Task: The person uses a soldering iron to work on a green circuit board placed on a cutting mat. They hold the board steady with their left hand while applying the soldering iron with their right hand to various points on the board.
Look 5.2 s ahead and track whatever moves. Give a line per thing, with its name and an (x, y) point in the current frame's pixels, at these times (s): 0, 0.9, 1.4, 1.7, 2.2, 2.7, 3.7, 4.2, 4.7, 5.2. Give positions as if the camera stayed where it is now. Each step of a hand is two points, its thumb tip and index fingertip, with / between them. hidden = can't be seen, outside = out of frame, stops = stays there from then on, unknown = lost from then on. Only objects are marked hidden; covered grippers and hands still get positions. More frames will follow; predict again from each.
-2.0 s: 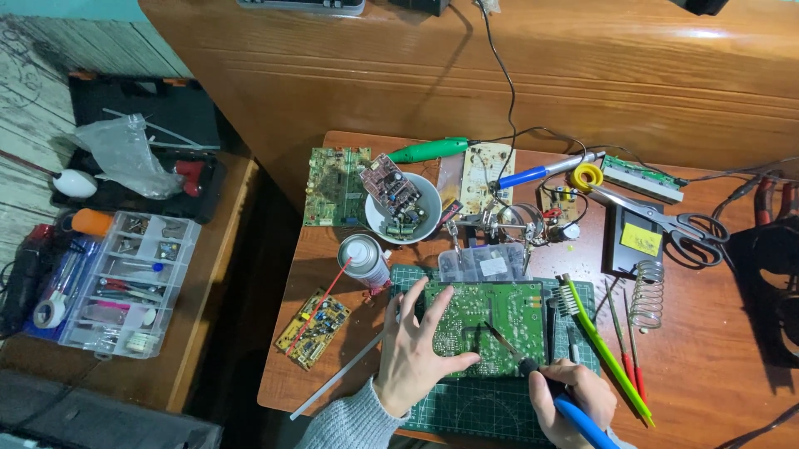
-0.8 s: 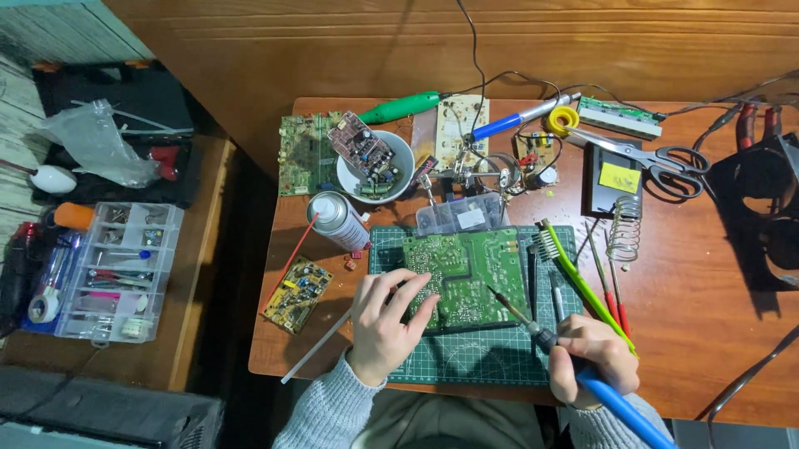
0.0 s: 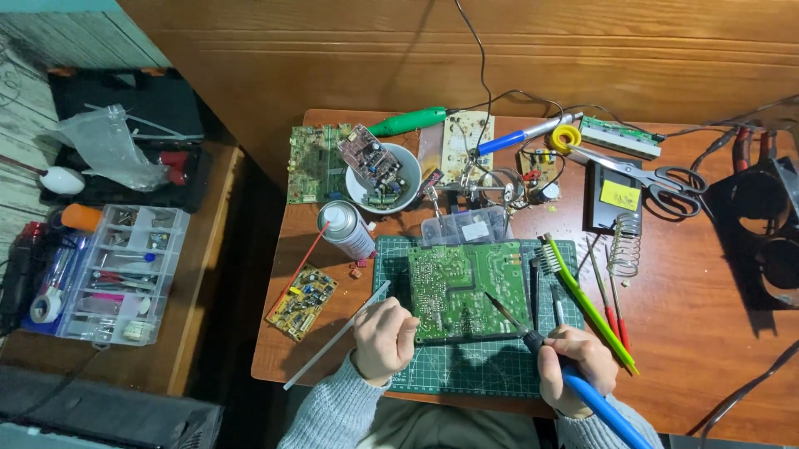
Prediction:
blue-handled soldering iron with black collar: (554, 359) (556, 364) (563, 361) (543, 379) (515, 379) stops
left hand: (412, 323)/(402, 333) (432, 309)/(424, 304) (452, 340)/(442, 332) (440, 335)/(429, 305) (438, 300)/(426, 277) (437, 299)/(425, 276) (435, 300)/(426, 280) (436, 301)/(426, 280) (436, 301)/(426, 281) (438, 303)/(418, 271)
right hand: (545, 342)/(550, 352) (550, 350)/(555, 360) (562, 345)/(567, 355) (528, 373)/(541, 382) (503, 369)/(511, 384) stops

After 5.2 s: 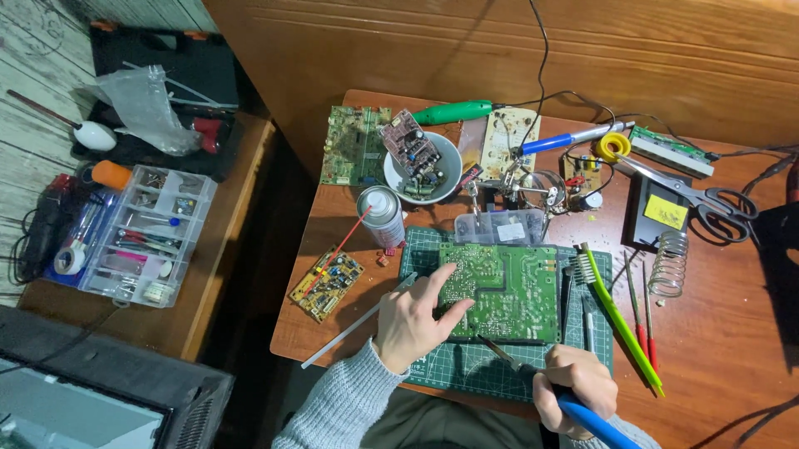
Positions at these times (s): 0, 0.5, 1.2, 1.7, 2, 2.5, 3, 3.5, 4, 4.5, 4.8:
left hand: (470, 301)/(453, 266) (473, 305)/(458, 271) (474, 305)/(455, 292) (473, 305)/(456, 293) (473, 305)/(456, 293) (473, 304)/(455, 294) (473, 303)/(450, 302) stops

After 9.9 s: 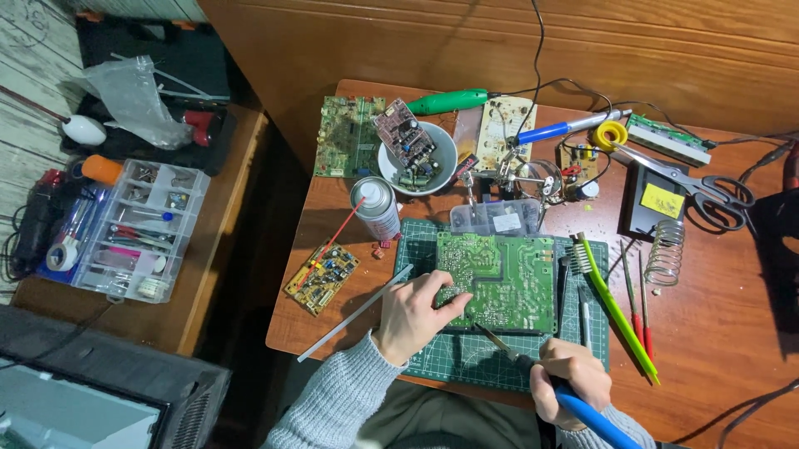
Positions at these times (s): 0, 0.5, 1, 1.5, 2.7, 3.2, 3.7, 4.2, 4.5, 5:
blue-handled soldering iron with black collar: (543, 378) (543, 378) (543, 378) (543, 379) (576, 396) (553, 387) (541, 378) stops
right hand: (535, 366)/(541, 379) (535, 362)/(541, 377) (534, 363)/(540, 378) (536, 364)/(541, 378) (566, 384)/(571, 400) (546, 374)/(552, 386) (535, 368)/(541, 382) stops

